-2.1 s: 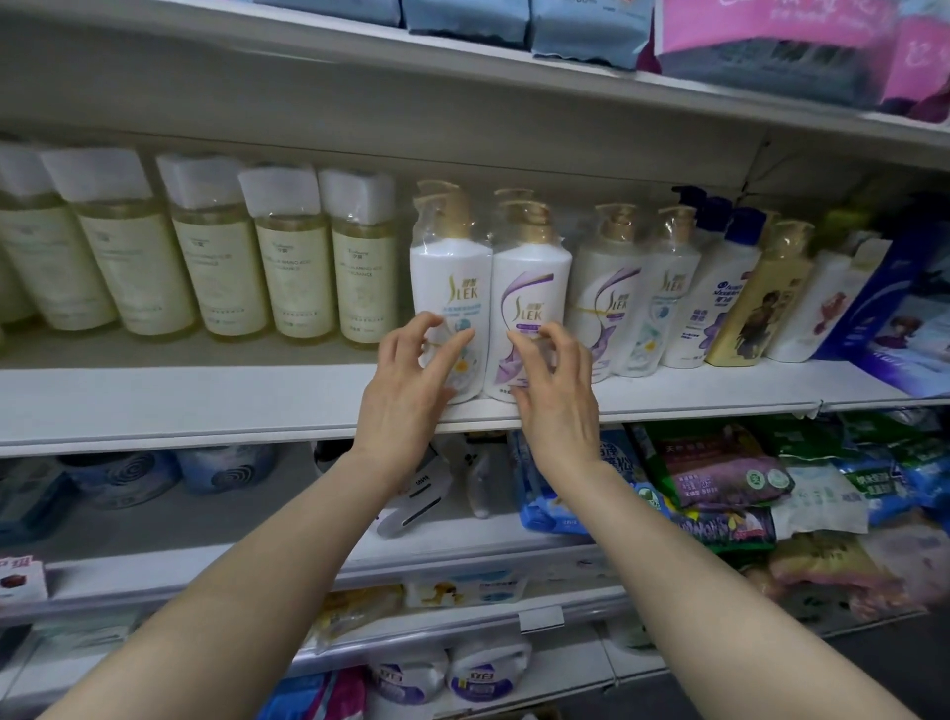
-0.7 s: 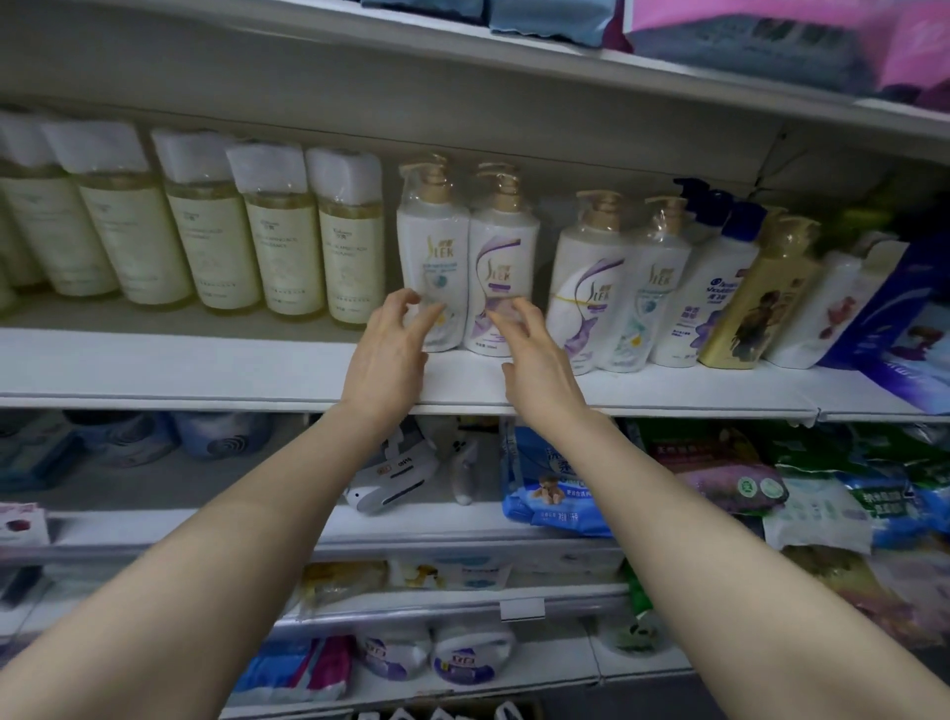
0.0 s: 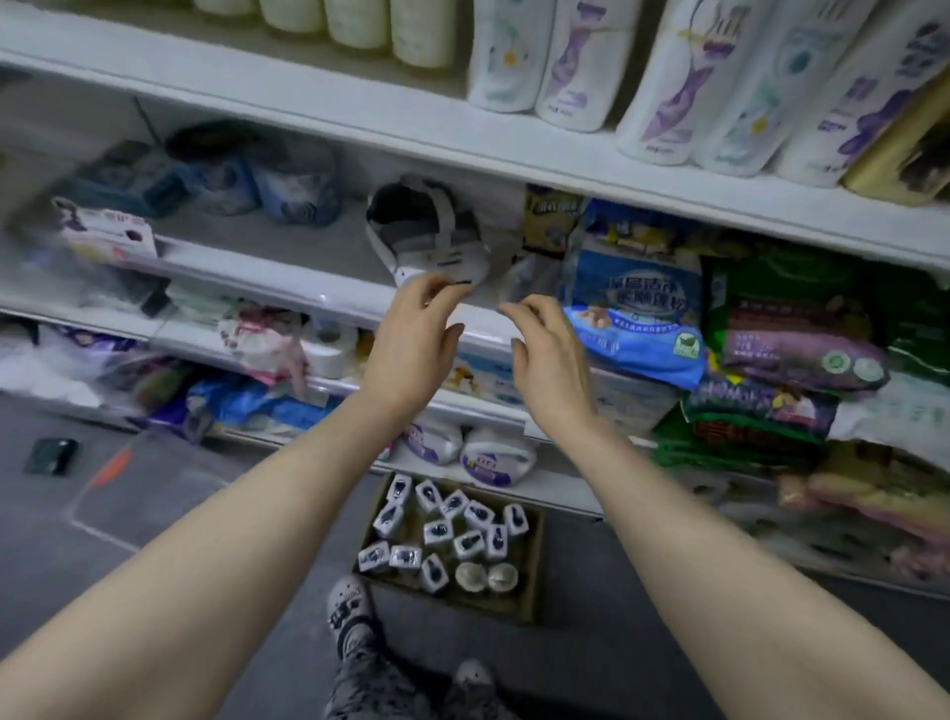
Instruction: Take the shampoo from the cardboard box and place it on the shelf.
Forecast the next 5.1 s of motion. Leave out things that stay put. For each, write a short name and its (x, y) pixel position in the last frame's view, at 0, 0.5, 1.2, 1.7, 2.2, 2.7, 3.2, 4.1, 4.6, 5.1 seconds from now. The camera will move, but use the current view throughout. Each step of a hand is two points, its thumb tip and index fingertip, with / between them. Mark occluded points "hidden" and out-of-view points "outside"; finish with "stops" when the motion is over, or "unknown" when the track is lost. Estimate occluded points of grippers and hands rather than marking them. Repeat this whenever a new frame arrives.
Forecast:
white shampoo twin pack with gold pumps: (487, 578) (487, 578) (487, 578) (487, 578) (486, 578) (484, 573) (490, 536) (514, 445) (564, 341) (684, 177)
left hand: (452, 329)/(464, 291) (432, 479)/(439, 451) (442, 574)/(450, 542) (461, 586)/(466, 560) (467, 584)/(471, 572) (467, 575)/(471, 561) (481, 516)/(479, 506) (515, 373)/(503, 362) (575, 216)/(564, 208) outside
right hand: (523, 346)/(505, 308) (499, 489)/(487, 456) (487, 572)/(485, 546) (496, 601)/(502, 566) (497, 592)/(500, 574) (496, 588)/(503, 572) (510, 528)/(519, 516) (559, 396)/(577, 386) (643, 255)/(665, 257) (817, 14)/(836, 9)

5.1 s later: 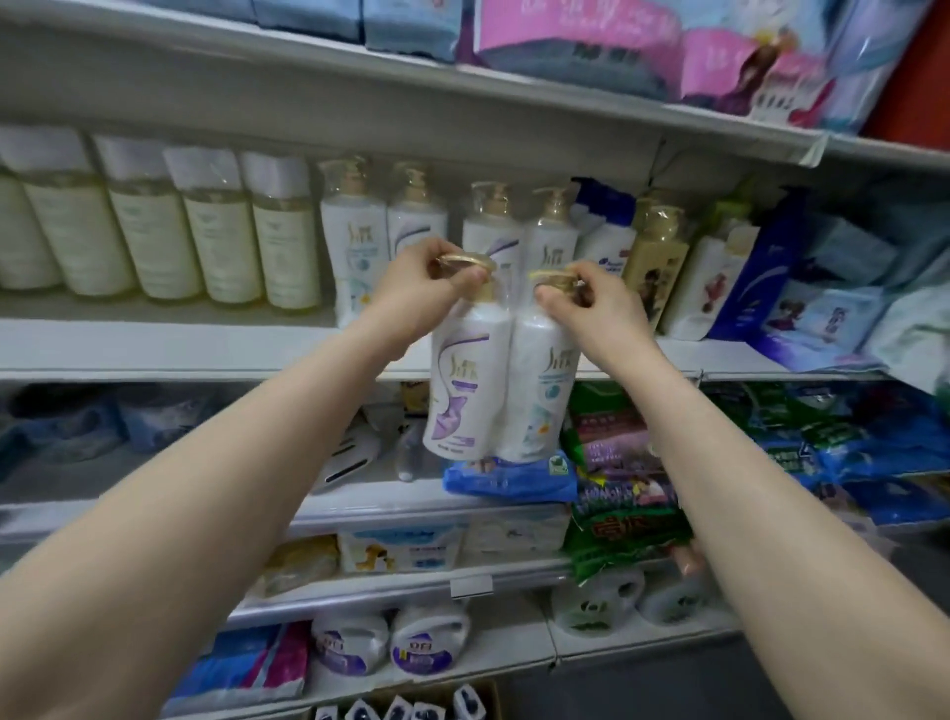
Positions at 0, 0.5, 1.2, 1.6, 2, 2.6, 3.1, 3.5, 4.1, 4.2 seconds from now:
white shampoo twin pack with gold pumps: (505, 371) (532, 297) (529, 294) (528, 293) (521, 287) (508, 274) (505, 269) (510, 278) stops
left hand: (479, 268)/(470, 266) (528, 199)/(510, 195) (507, 307)/(494, 241) (502, 356)/(512, 291) (498, 351)/(506, 285) (479, 332)/(492, 272) (462, 327)/(490, 267) (466, 341)/(478, 293) (424, 479)/(424, 446) (416, 508)/(418, 473)
right hand: (539, 286)/(549, 278) (572, 215)/(577, 214) (577, 237)/(588, 220) (546, 352)/(580, 291) (540, 341)/(564, 290) (527, 323)/(544, 281) (524, 315)/(541, 276) (533, 331)/(541, 291) (477, 488)/(478, 450) (466, 521)/(465, 478)

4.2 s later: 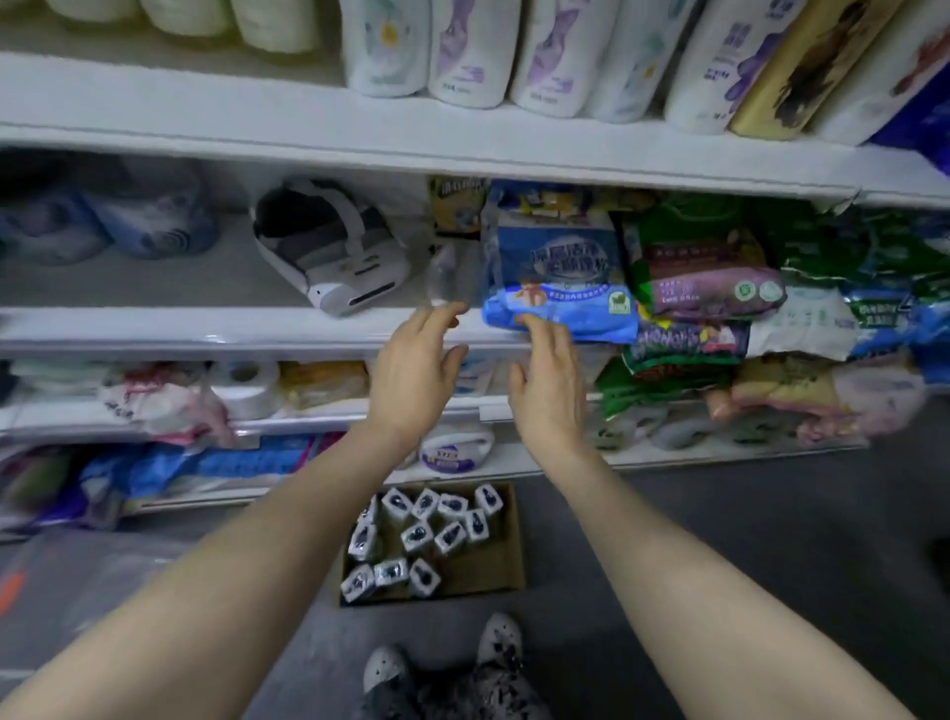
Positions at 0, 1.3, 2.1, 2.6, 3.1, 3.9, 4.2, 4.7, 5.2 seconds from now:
yellow shampoo bottle with white foam cap: (450, 537) (450, 537) (446, 539) (448, 542) (444, 520) (443, 510) (442, 505) (264, 473) outside
left hand: (459, 349)/(462, 308) (434, 553)/(429, 527) (446, 552)/(435, 534) (441, 554)/(438, 537) (440, 536)/(435, 509) (434, 477)/(428, 454) (420, 451)/(411, 429) (190, 361)/(176, 337) outside
right hand: (516, 366)/(518, 318) (475, 550)/(472, 525) (463, 547)/(454, 523) (459, 551)/(453, 534) (454, 530)/(449, 508) (464, 471)/(462, 445) (451, 441)/(449, 410) (259, 341)/(250, 315) outside

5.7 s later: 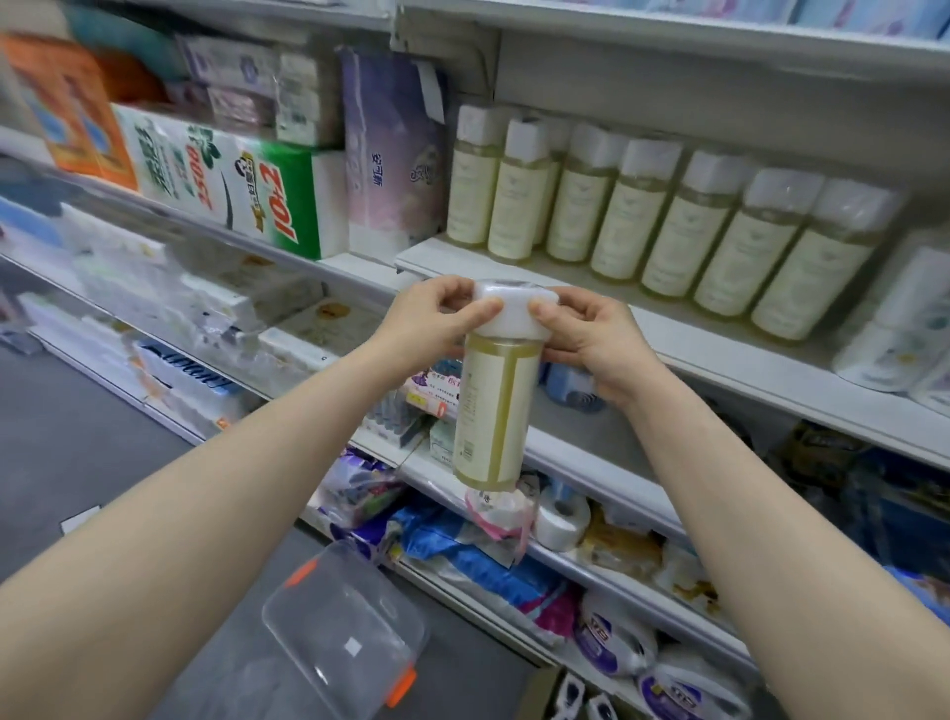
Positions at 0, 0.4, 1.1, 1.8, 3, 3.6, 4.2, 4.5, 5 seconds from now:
yellow shampoo bottle with white foam cap: (500, 389) (484, 332) (497, 238) (539, 223) (546, 223) (569, 216) (569, 214) (562, 229) (562, 229)
left hand: (496, 301)/(485, 293) (478, 245)/(472, 241) (490, 145)/(501, 144) (538, 141)/(542, 153) (517, 262)/(516, 215) (531, 250)/(531, 233) (538, 253)/(532, 234) (541, 262)/(539, 237) (559, 370)/(562, 349)
right hand: (535, 306)/(531, 298) (511, 249)/(512, 246) (523, 152)/(538, 153) (566, 157)/(585, 156) (531, 269)/(560, 241) (549, 259)/(578, 241) (555, 256)/(585, 241) (571, 271)/(592, 250) (601, 381)/(619, 362)

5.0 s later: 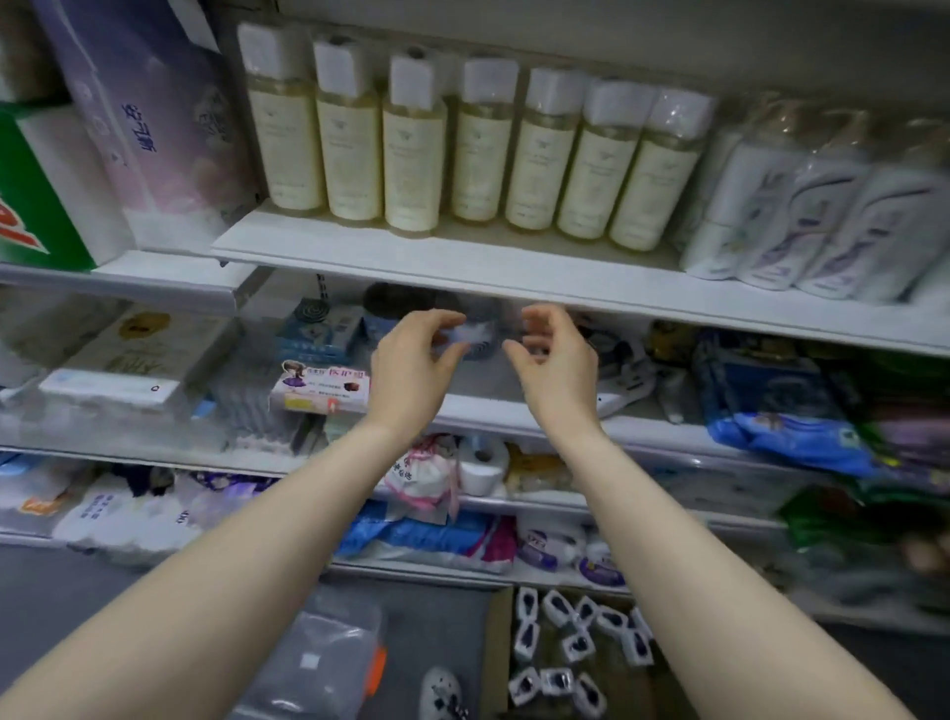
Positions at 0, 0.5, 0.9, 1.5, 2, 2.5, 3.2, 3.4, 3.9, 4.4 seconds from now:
yellow shampoo bottle with white foam cap: (589, 695) (589, 695) (589, 695) (589, 695) (589, 695) (594, 698) (598, 694) (607, 684) (647, 649) (704, 621)
left hand: (463, 343)/(459, 318) (599, 494)/(594, 473) (697, 548)/(689, 526) (638, 652)/(641, 628) (595, 693)/(597, 666) outside/(589, 680) (597, 706)/(588, 673) (598, 689)/(593, 661) (645, 644)/(632, 614) (707, 590)/(693, 572)
right hand: (509, 343)/(521, 318) (639, 502)/(642, 491) (721, 566)/(718, 553) (677, 669)/(672, 641) (630, 708)/(625, 682) (596, 719)/(602, 694) (599, 702)/(605, 691) (608, 693)/(612, 676) (655, 645)/(655, 625) (721, 600)/(718, 577)

